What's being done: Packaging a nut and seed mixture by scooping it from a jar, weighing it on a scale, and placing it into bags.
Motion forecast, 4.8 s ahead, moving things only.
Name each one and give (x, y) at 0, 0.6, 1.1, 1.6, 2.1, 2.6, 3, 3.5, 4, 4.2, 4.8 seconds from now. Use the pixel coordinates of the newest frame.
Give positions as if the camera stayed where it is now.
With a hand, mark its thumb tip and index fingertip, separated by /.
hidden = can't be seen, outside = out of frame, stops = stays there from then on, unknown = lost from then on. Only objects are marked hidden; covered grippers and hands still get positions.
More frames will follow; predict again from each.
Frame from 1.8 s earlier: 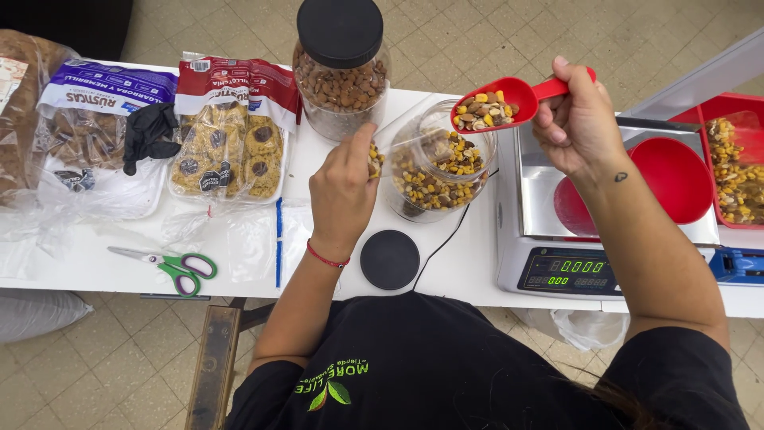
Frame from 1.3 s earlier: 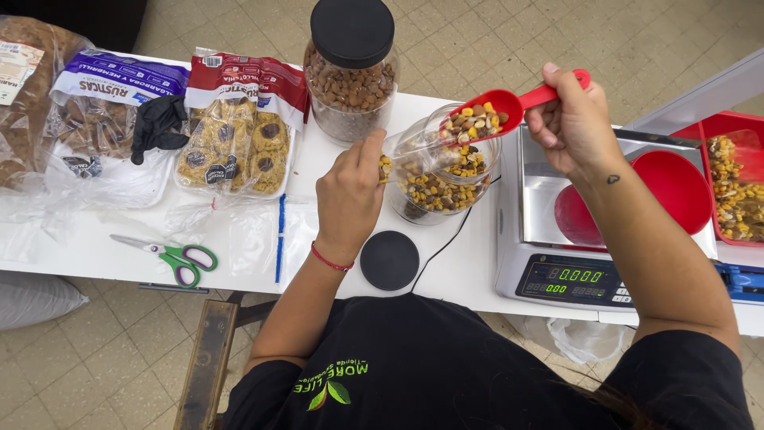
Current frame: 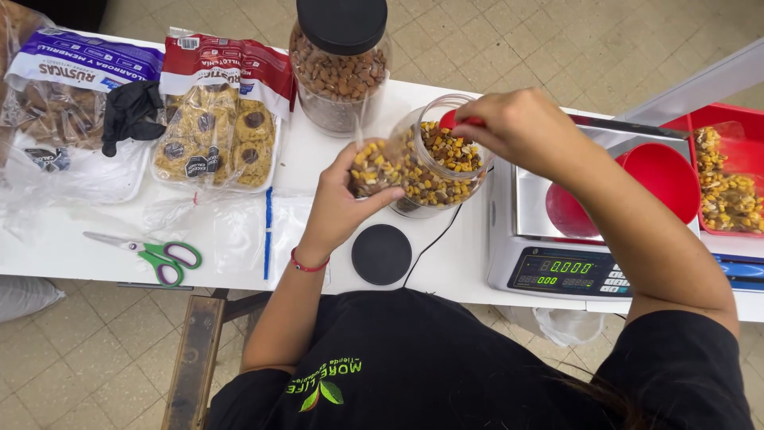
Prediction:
red plastic scoop: (454, 121) (470, 141) (467, 136) (490, 124) (522, 117) (475, 111) (521, 77) (472, 140) (459, 149) (465, 141) (508, 117)
small clear bag of nut mix: (380, 166) (406, 183) (402, 178) (377, 156) (388, 151) (394, 163) (388, 163) (376, 161) (384, 157) stops
left hand: (408, 195)/(385, 141) (428, 213)/(415, 169) (423, 210)/(408, 164) (397, 181)/(379, 139) (396, 169)/(386, 126) (402, 184)/(396, 140) (411, 189)/(397, 154) (401, 180)/(387, 146) (410, 182)/(391, 145) (410, 182)/(392, 146) (409, 177)/(391, 139)
right hand: (461, 127)/(461, 122) (451, 156)/(452, 149) (465, 131)/(462, 125) (534, 91)/(522, 102) (574, 81)/(551, 100) (526, 52)/(523, 70) (566, 31)/(556, 48) (467, 133)/(472, 127) (447, 161)/(452, 157) (458, 138)/(455, 136) (557, 80)/(547, 80)

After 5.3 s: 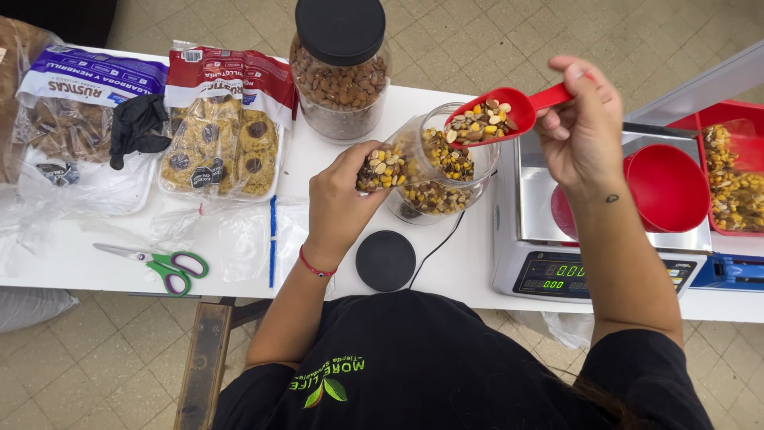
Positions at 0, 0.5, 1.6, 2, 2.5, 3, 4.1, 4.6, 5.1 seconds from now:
red plastic scoop: (516, 110) (447, 128) (719, 274) (722, 307) (721, 289) outside outside outside (743, 308)
small clear bag of nut mix: (383, 166) (374, 176) (629, 202) (737, 187) (703, 212) (749, 232) (691, 220) (669, 217) (669, 217)
left hand: (386, 184)/(380, 146) (384, 197)/(372, 157) (635, 248)/(635, 184) (724, 227)/(739, 180) (687, 236)/(719, 194) (679, 256)/(691, 199) (715, 227)/(709, 240) (700, 256)/(713, 251) (467, 208)/(421, 146)
right hand: (565, 68)/(554, 68) (490, 64)/(483, 54) outside outside outside outside outside outside outside

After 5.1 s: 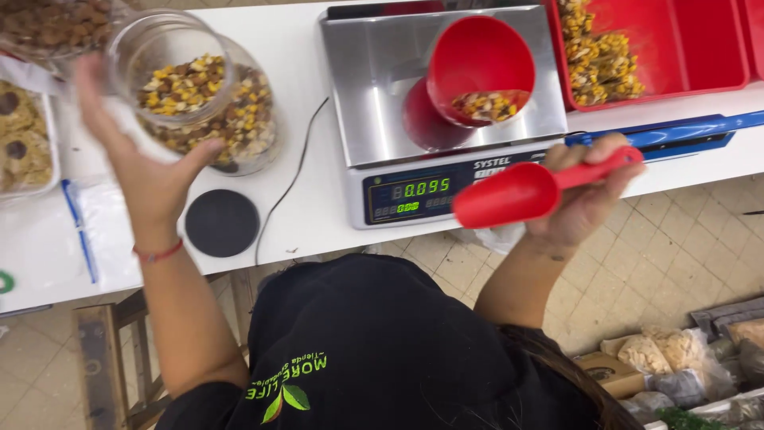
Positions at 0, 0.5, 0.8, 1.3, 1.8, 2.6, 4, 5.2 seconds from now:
red plastic scoop: (537, 189) (288, 152) (203, 153) (219, 154) (257, 141) (310, 179) (566, 130) (602, 153)
open clear jar of nut mix: (197, 96) (233, 128) (227, 157) (237, 140) (246, 140) (245, 130) (183, 68) (184, 68)
left hand: (227, 140)/(84, 70) (272, 173)/(149, 101) (263, 198)/(166, 167) (260, 196)/(231, 191) (268, 202)/(262, 186) (290, 194)/(242, 154) (213, 69)/(85, 18) (214, 72)/(86, 25)
right hand: (638, 170)/(588, 163) (331, 176)/(341, 159) (227, 202)/(215, 189) (234, 202)/(235, 188) (282, 181)/(278, 164) (331, 196)/(348, 183) (614, 161)/(614, 159) (669, 192)/(649, 179)

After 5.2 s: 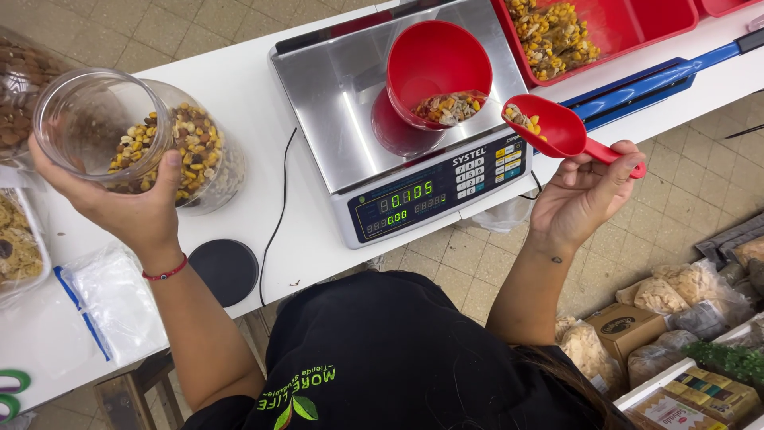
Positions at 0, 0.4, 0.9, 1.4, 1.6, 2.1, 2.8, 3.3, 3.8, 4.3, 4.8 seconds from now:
red plastic scoop: (566, 134) (559, 135) (402, 108) (295, 157) (528, 128) (597, 140) (546, 15) outside (504, 17) (498, 22) (491, 31)
small clear bag of nut mix: (450, 109) (450, 109) (450, 109) (450, 109) (450, 109) (450, 109) (458, 89) (459, 88) (450, 87) (447, 92) (446, 95)
open clear jar of nut mix: (143, 141) (145, 144) (166, 147) (168, 151) (154, 144) (163, 148) stops
left hand: (173, 142)/(35, 131) (173, 142)/(34, 135) (201, 162)/(59, 150) (202, 176)/(59, 163) (187, 156)/(50, 139) (453, 148)/(470, 121) (469, 63)/(464, 72) (459, 60)/(462, 71) (451, 109)/outside (445, 99)/outside (451, 100)/outside
right hand: (637, 160)/(616, 150) (627, 159)/(606, 150) (485, 119)/(469, 105) (347, 184)/(354, 156) (605, 174)/(593, 150) (678, 170)/(658, 156) outside outside outside outside outside

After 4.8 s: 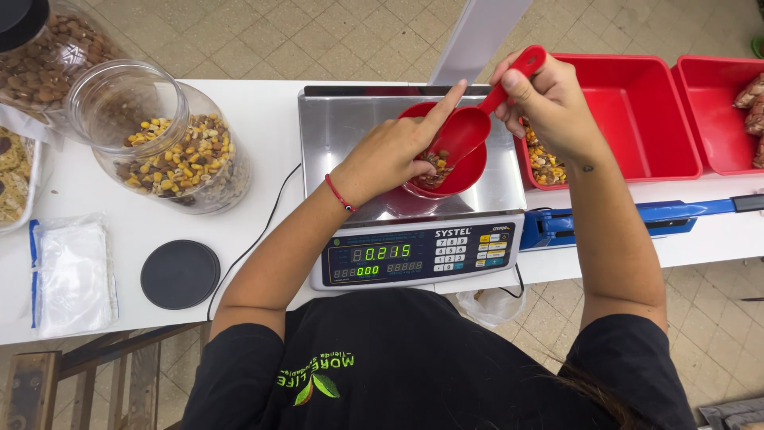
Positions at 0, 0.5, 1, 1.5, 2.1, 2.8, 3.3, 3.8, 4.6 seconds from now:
red plastic scoop: (475, 122) (477, 133) (504, 116) (537, 138) (562, 181) (285, 148) (84, 106) (130, 194) (187, 223)
small clear bag of nut mix: (432, 168) (436, 167) (444, 158) (443, 166) (429, 176) stops
left hand: (435, 173)/(461, 87) (433, 162)/(459, 89) (431, 170)/(460, 90) (429, 189)/(464, 133) (389, 217)/(388, 160) (181, 180)/(56, 133) (51, 264)/(39, 254) (47, 251)/(33, 227) outside
right hand: (505, 75)/(492, 84) (510, 100)/(498, 102) (549, 76)/(533, 84) (581, 114)/(558, 112) (624, 172)/(601, 166) (358, 136)/(331, 131) (94, 115)/(126, 93) (157, 179)/(178, 173) (223, 204)/(225, 205)

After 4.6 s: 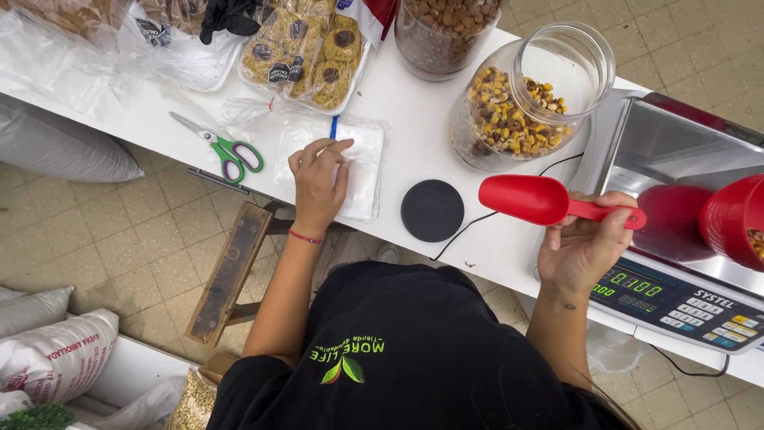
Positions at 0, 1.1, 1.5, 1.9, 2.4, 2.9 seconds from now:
red plastic scoop: (550, 203) (494, 229) (526, 215) (517, 220) (535, 224) (523, 244)
empty small clear bag: (349, 165) (357, 152) (430, 231) (472, 266) (467, 272) (456, 306)
left hand: (344, 159)/(344, 164) (357, 130)/(359, 124) (436, 223)/(442, 224) (483, 250)/(478, 242) (473, 254)/(476, 261) (469, 257)/(463, 264)
right hand: (624, 211)/(601, 205) (541, 240)/(535, 236) (497, 240)/(500, 227) (486, 251)/(478, 231) (506, 260)/(506, 258) (490, 286)/(482, 276)

